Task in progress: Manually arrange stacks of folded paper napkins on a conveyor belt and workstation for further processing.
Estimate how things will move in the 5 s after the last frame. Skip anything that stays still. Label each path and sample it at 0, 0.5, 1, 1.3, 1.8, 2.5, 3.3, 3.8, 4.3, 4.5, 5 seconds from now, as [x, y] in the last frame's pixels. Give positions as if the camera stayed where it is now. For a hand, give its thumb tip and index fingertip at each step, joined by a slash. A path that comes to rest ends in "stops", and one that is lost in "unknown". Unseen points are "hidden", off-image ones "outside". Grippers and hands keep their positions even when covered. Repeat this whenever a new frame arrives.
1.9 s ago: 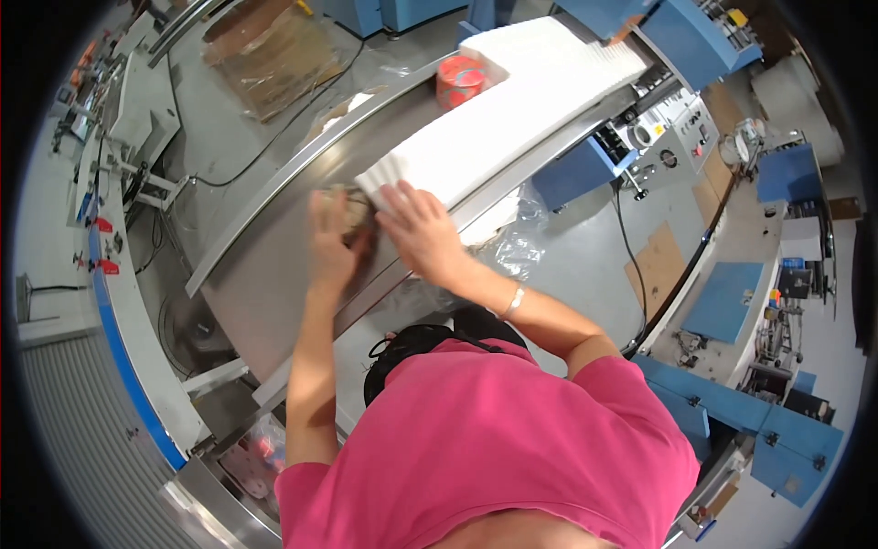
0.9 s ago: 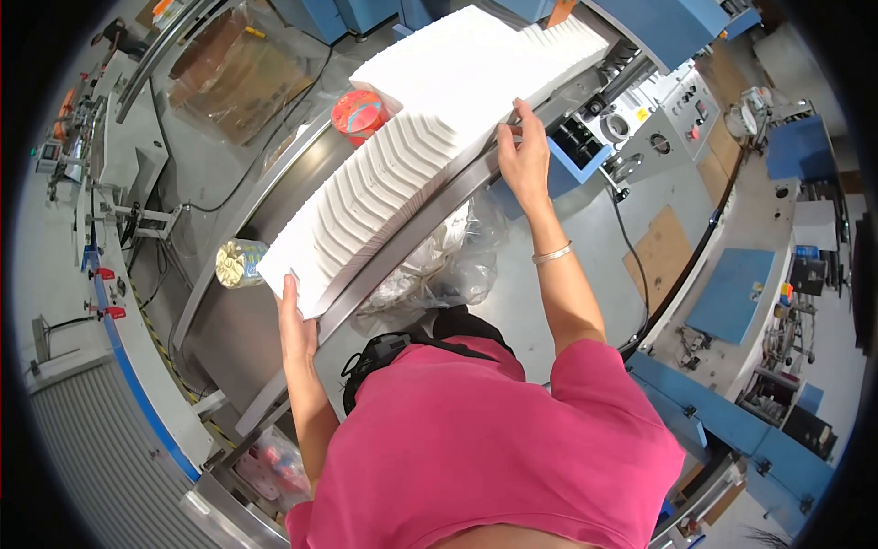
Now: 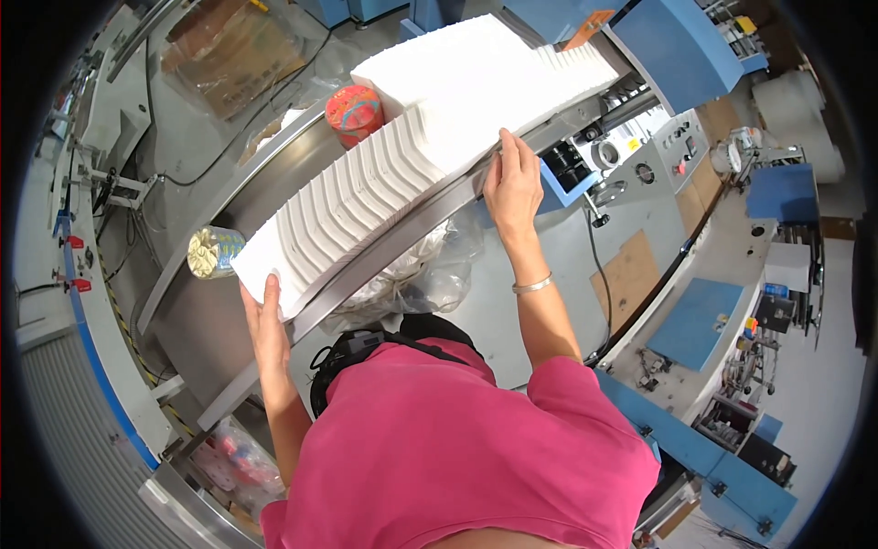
blue can with gold top: [215, 253] [215, 253] [215, 253] [215, 253] [215, 253] [215, 253] [215, 253] [215, 253] [215, 227] [186, 252] [425, 137]
long stack of white napkins: [361, 207] [360, 204] [360, 203] [360, 205] [360, 204] [351, 201] [340, 208] [268, 254] [280, 234] stops
right hand: [499, 157]/[506, 130] [497, 160]/[505, 134] [496, 154]/[504, 138] [493, 156]/[510, 136] [492, 166]/[505, 138] [478, 146]/[494, 135] [441, 175]/[456, 137] [338, 202]/[359, 171] [207, 267]/[201, 220] [193, 265]/[184, 206] [441, 96]/[428, 119]

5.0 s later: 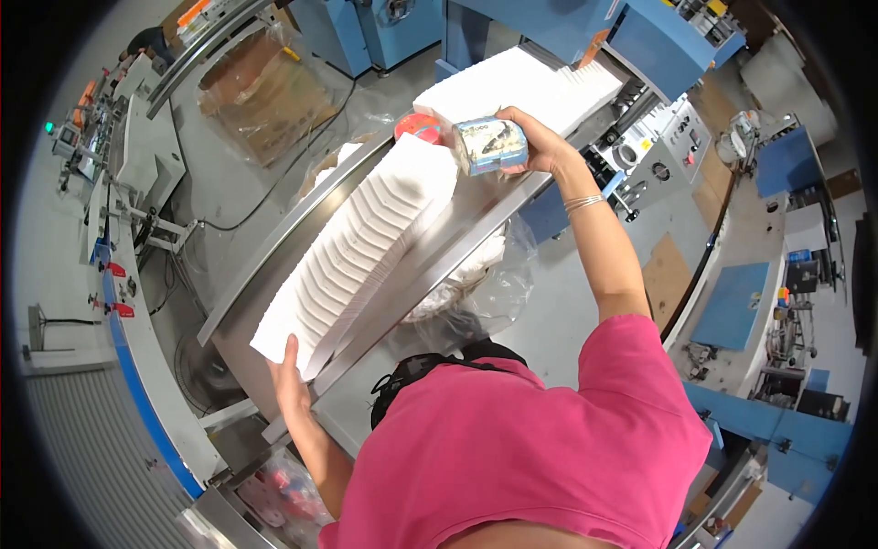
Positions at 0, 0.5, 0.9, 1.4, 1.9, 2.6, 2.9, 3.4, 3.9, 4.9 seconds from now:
blue can with gold top: [490, 145] [487, 166] [492, 163] [492, 163] [492, 163] hidden hidden hidden hidden hidden
long stack of white napkins: [359, 247] [362, 248] [352, 256] [310, 314] [285, 330] [207, 523] outside outside outside outside
left hand: [291, 338]/[272, 329] [291, 340]/[273, 331] [283, 345]/[285, 334] [256, 367]/[265, 354] [278, 346]/[276, 335] [249, 500]/[230, 494] outside outside [242, 525]/[243, 512] [209, 505]/[212, 504]
right hand: [497, 113]/[487, 134] [471, 161]/[505, 137] [409, 147]/[418, 138] [384, 209]/[402, 221] [372, 241]/[388, 220] [222, 376]/[192, 337] [211, 486]/[197, 471] [220, 535]/[224, 517] outside [218, 496]/[218, 510]

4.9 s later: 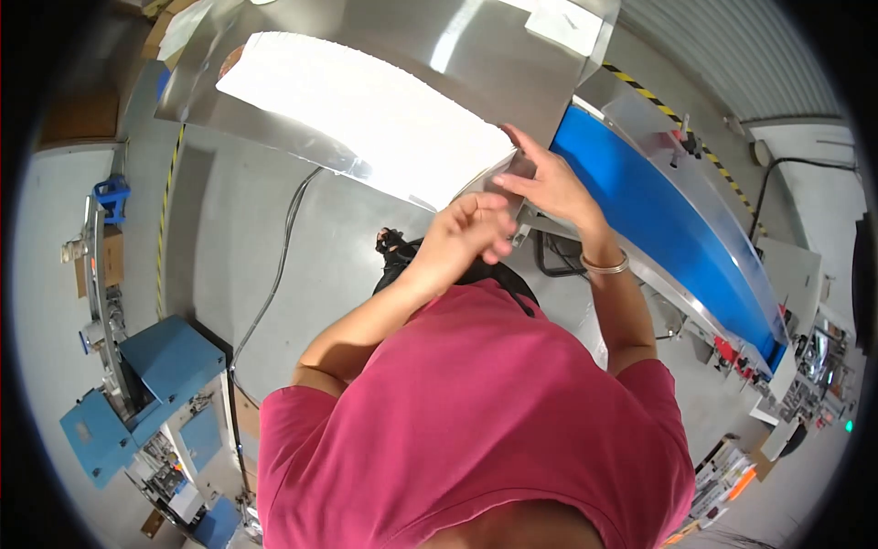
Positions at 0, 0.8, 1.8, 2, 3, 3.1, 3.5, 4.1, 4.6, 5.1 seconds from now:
long stack of white napkins: [370, 113] [391, 103] stops
small white napkin bundle: hidden hidden [523, 198] [570, 185] [732, 285] [732, 285] [732, 285] [732, 285] hidden hidden
small white napkin bundle: hidden hidden hidden hidden [553, 188] [603, 183] [780, 327] stops
small white napkin bundle: hidden hidden hidden hidden hidden hidden hidden [509, 177] [679, 224] [732, 278]
left hand: [496, 212]/[499, 193] [457, 200]/[475, 171] [471, 208]/[474, 190] [464, 192]/[463, 170] [449, 179]/[457, 152] [447, 177]/[456, 153] [445, 175]/[460, 161] [451, 170]/[448, 150] [433, 163]/[444, 145] [430, 153]/[432, 131]
right hand: [505, 180]/[506, 124] [498, 193]/[507, 126] [514, 195]/[513, 167] [584, 169]/[584, 166] [555, 178]/[557, 168] [618, 178]/[620, 183] [564, 181]/[581, 146] [503, 176]/[504, 153] [649, 190]/[675, 185] [537, 156]/[538, 143]

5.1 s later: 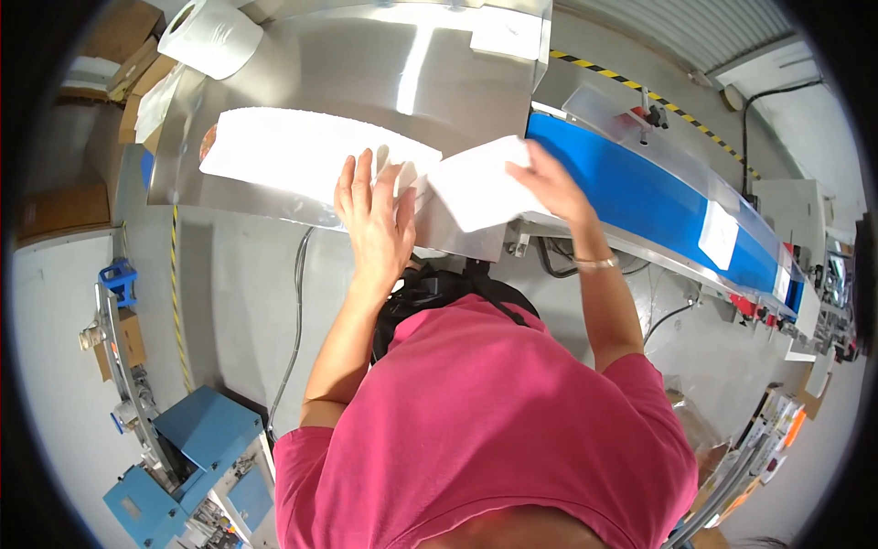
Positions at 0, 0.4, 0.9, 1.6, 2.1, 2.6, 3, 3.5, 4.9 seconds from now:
small white napkin bundle: [483, 183] [629, 178] [762, 255] [762, 255] [762, 255] [762, 255] [762, 255] hidden hidden
small white napkin bundle: hidden hidden [415, 176] [641, 186] [711, 213] [711, 213] [711, 213] [711, 213] hidden
small white napkin bundle: hidden hidden hidden hidden [492, 170] [625, 174] stops
small white napkin bundle: hidden hidden hidden hidden hidden hidden [458, 152] [749, 231] [749, 231]
left hand: [407, 192]/[404, 171] [403, 193]/[407, 174] [401, 199]/[408, 180] [393, 194]/[400, 173] [378, 188]/[376, 163] [383, 190]/[389, 171] [367, 177]/[365, 154] [371, 184]/[377, 165] [345, 171]/[343, 149]
right hand: [510, 168]/[509, 155] [628, 164]/[658, 154] [452, 185]/[446, 149] [625, 163]/[651, 156] [522, 155]/[523, 151] [462, 175]/[460, 134] [496, 151]/[498, 145] [472, 164]/[474, 125] [594, 151]/[602, 159]

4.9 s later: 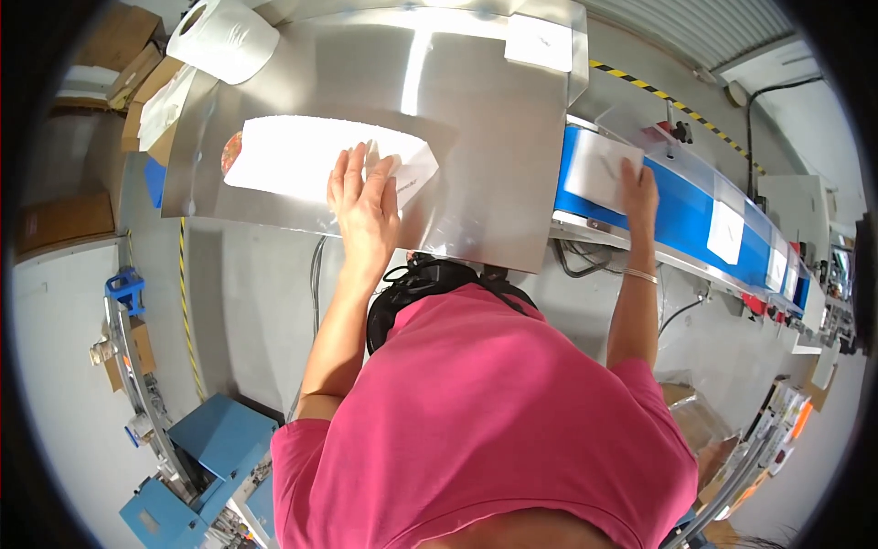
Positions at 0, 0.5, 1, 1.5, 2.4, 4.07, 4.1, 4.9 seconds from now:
small white napkin bundle: [602, 170] [703, 224] [703, 224] [703, 224] [703, 224] hidden hidden hidden
small white napkin bundle: hidden hidden [418, 169] [602, 161] [723, 228] hidden hidden hidden
small white napkin bundle: hidden hidden hidden hidden [574, 166] [762, 258] [762, 258] hidden
small white napkin bundle: hidden hidden hidden hidden hidden [372, 162] [395, 159] [736, 217]
left hand: [386, 185]/[384, 162] [389, 184]/[392, 162] [399, 188]/[401, 174] [379, 180]/[380, 158] [363, 177]/[361, 153] [356, 166]/[342, 146] [350, 166]/[338, 146] [348, 178]/[352, 159]
right hand: [620, 161]/[626, 169] [451, 161]/[444, 130] [435, 175]/[424, 145] [613, 153]/[624, 156] [598, 158]/[614, 156] [425, 159]/[426, 147] [448, 154]/[450, 146] [390, 168]/[377, 132]

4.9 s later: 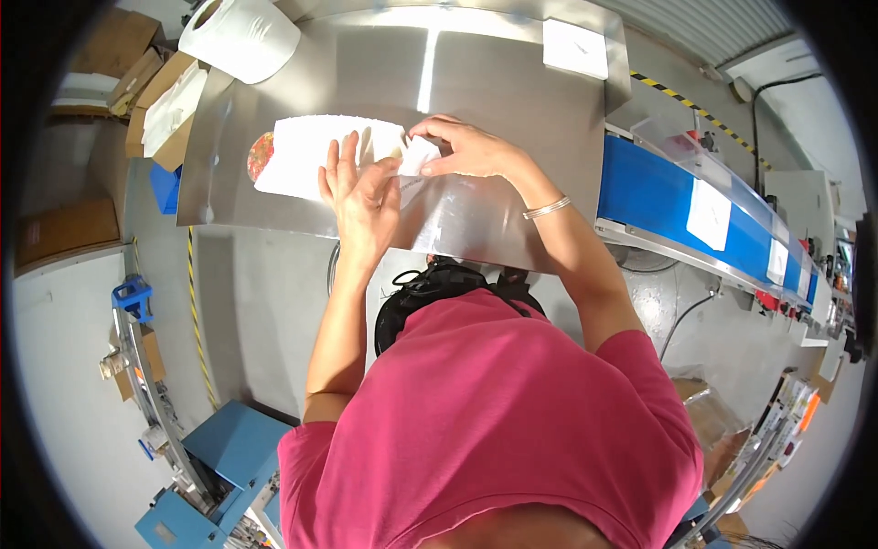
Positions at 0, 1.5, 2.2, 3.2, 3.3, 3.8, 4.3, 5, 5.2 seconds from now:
small white napkin bundle: [418, 159] [781, 255] [781, 255] [781, 255] [781, 255] [781, 255] hidden hidden hidden
small white napkin bundle: hidden [385, 142] [522, 155] [703, 199] [703, 199] [703, 199] [703, 199] [703, 199] hidden
small white napkin bundle: hidden hidden hidden [389, 141] [468, 146] [732, 228] stops
small white napkin bundle: hidden hidden hidden hidden hidden [377, 151] [447, 157] [671, 190] [671, 190]
left hand: [390, 184]/[395, 165] [372, 178]/[379, 160] [355, 173]/[346, 148] [355, 169]/[338, 144] [341, 172]/[335, 148] [350, 177]/[354, 157] [334, 169]/[325, 145] [343, 177]/[347, 158] [350, 170]/[339, 147]
right hand: [431, 175]/[415, 137] [421, 171]/[404, 139] [548, 157]/[551, 149] [460, 147]/[460, 135] [528, 142]/[529, 140] [498, 151]/[505, 113] [476, 137]/[476, 134] [409, 157]/[396, 120] [393, 163]/[382, 138]

